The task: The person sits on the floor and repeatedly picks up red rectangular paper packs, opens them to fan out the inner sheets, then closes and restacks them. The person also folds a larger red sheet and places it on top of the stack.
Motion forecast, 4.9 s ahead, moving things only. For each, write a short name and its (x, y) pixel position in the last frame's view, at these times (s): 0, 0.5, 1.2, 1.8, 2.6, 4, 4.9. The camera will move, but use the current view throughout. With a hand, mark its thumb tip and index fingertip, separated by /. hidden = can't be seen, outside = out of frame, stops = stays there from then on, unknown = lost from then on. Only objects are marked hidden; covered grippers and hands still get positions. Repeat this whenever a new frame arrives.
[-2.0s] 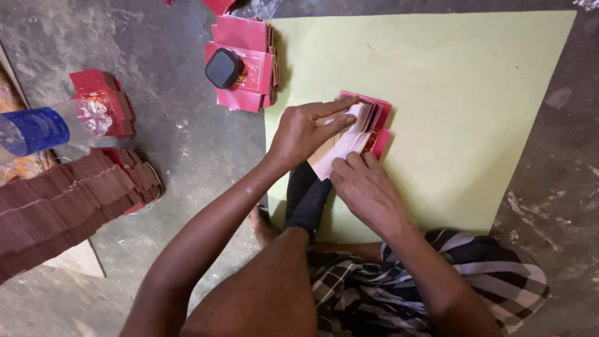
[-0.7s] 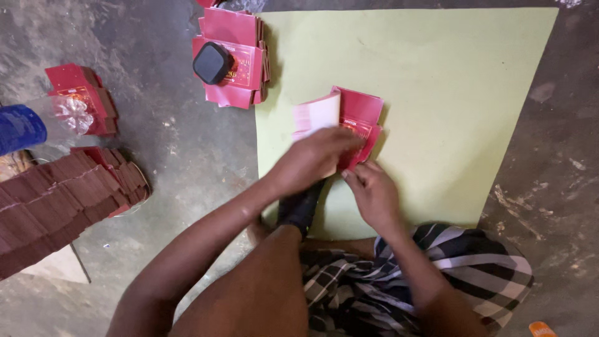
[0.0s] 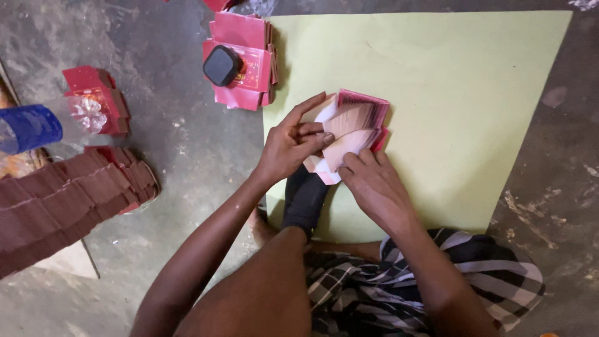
thin bundle of red box blanks: hidden hidden hidden hidden hidden (342, 142) (358, 148)
left hand: (329, 139)/(323, 96) (329, 134)/(318, 86) (337, 129)/(341, 104) (340, 125)/(346, 102) (348, 119)/(354, 94) (350, 119)/(346, 95) (328, 151)/(330, 132)
right hand: (353, 182)/(344, 172) (352, 182)/(347, 175) (349, 183)/(344, 175) (348, 184)/(343, 175) (346, 184)/(342, 177) (357, 169)/(360, 161) (374, 158)/(379, 143)

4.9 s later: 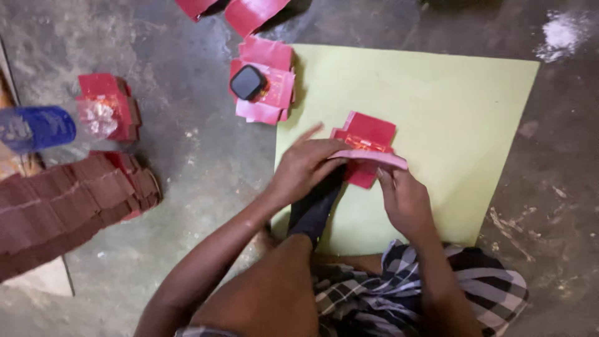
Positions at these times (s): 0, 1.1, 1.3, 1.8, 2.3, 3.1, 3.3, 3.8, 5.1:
black square weight: (247, 82) (247, 82) (247, 82) (258, 79) (262, 82) (258, 78) stops
thin bundle of red box blanks: (367, 159) (323, 176) (314, 159) (328, 100) (283, 79) (275, 78) stops
left hand: (341, 160)/(344, 143) (302, 168)/(307, 167) (290, 156)/(295, 150) (268, 101)/(241, 57) (271, 96)/(246, 60) (325, 146)/(331, 131) (357, 174)/(372, 157) (357, 177)/(369, 158) (347, 153)/(332, 109)
right hand: (378, 170)/(383, 157) (344, 204)/(348, 174) (354, 172)/(361, 156) (353, 117)/(356, 104) (293, 87)/(298, 75) (385, 176)/(388, 184) (373, 182)/(370, 196) (361, 180)/(360, 197) (360, 190)/(353, 183)

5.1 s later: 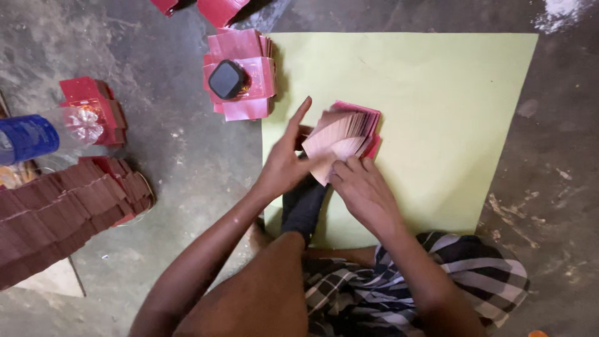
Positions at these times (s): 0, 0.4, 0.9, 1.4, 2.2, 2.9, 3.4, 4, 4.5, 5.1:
left hand: (322, 149)/(304, 103) (310, 150)/(305, 119) (310, 145)/(297, 107) (313, 139)/(315, 118) (319, 137)/(322, 114) (323, 132)/(326, 110) (326, 132)/(330, 110) (330, 128)/(335, 106) (336, 126)/(339, 104) (340, 124)/(339, 101)

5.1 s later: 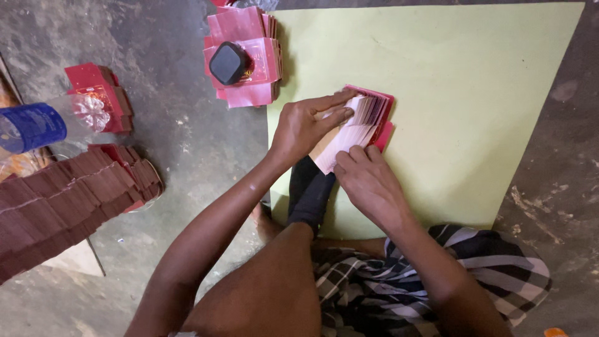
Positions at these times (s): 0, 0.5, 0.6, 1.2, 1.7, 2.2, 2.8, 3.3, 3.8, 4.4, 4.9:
left hand: (350, 114)/(350, 88) (352, 113)/(356, 89) (352, 115)/(356, 91) (344, 135)/(354, 121) (350, 166)/(371, 143) (330, 117)/(331, 90) (330, 130)/(320, 86) (333, 123)/(337, 100) (335, 124)/(339, 98) (339, 118)/(344, 94) (346, 110)/(350, 86)
right hand: (345, 178)/(344, 176) (344, 178)/(343, 176) (344, 179)/(343, 176) (361, 169)/(368, 177) (357, 168)/(354, 176) (355, 178)/(350, 171) (355, 177)/(349, 170) (353, 177)/(348, 169) stops

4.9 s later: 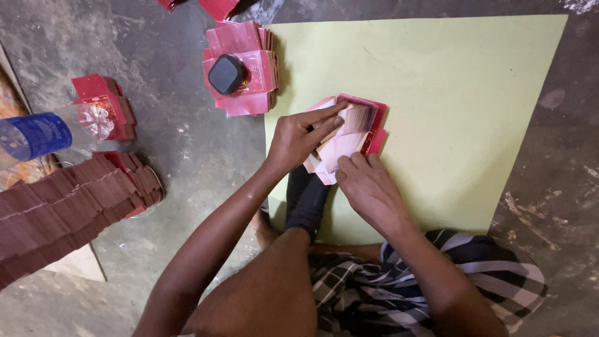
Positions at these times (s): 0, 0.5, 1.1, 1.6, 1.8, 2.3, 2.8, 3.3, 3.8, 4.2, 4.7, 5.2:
black square weight: (226, 74) (226, 74) (226, 74) (226, 74) (226, 74) (226, 74) (226, 74) (226, 74) (226, 74) (226, 74) (226, 74) (195, 64)
thin bundle of red box blanks: hidden hidden hidden hidden hidden (340, 151) (360, 148) (325, 185) (323, 180) (317, 176) (306, 155) (264, 85)
left hand: (341, 118)/(344, 95) (340, 123)/(346, 101) (348, 120)/(348, 100) (351, 123)/(350, 101) (351, 122)/(352, 101) (343, 142)/(345, 107) (336, 147)/(343, 128) (303, 171)/(307, 164) (289, 189)/(318, 163) (296, 167)/(303, 165) (285, 147)/(287, 139) (231, 79)/(183, 40)
right hand: (345, 183)/(342, 178) (345, 183)/(342, 179) (343, 182)/(341, 179) (342, 183)/(341, 180) (344, 184)/(343, 182) (385, 135)/(372, 128) (375, 154)/(386, 128) (356, 190)/(365, 161) (346, 196)/(346, 170) (342, 202)/(344, 170) (347, 158)/(348, 144) (307, 94)/(313, 80)

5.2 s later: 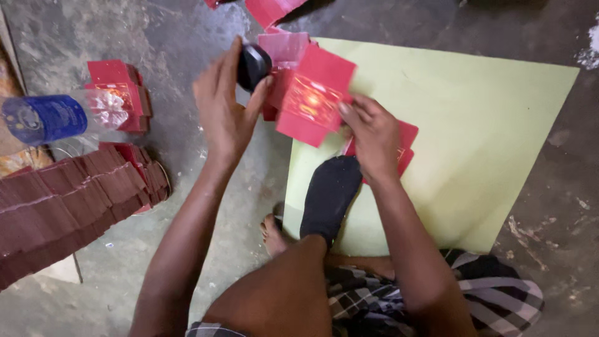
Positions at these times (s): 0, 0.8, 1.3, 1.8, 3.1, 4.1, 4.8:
black square weight: (253, 67) (281, 87) stops
stack of red box blanks: (402, 148) (402, 148) (386, 162) (393, 167) (388, 160) (393, 156) (388, 153)
thin bundle of red box blanks: (314, 95) (299, 90) stops
left hand: (276, 85)/(240, 42) (353, 154)/(365, 138) (354, 157)/(371, 147) (365, 160)/(371, 145) (364, 188)/(379, 170) (361, 170)/(346, 118) (346, 160)/(338, 124)
right hand: (343, 109)/(348, 97) (389, 182)/(423, 164) (394, 172)/(398, 161) (406, 185)/(400, 172) (369, 190)/(367, 203) (368, 202)/(362, 193) (368, 198)/(364, 193)

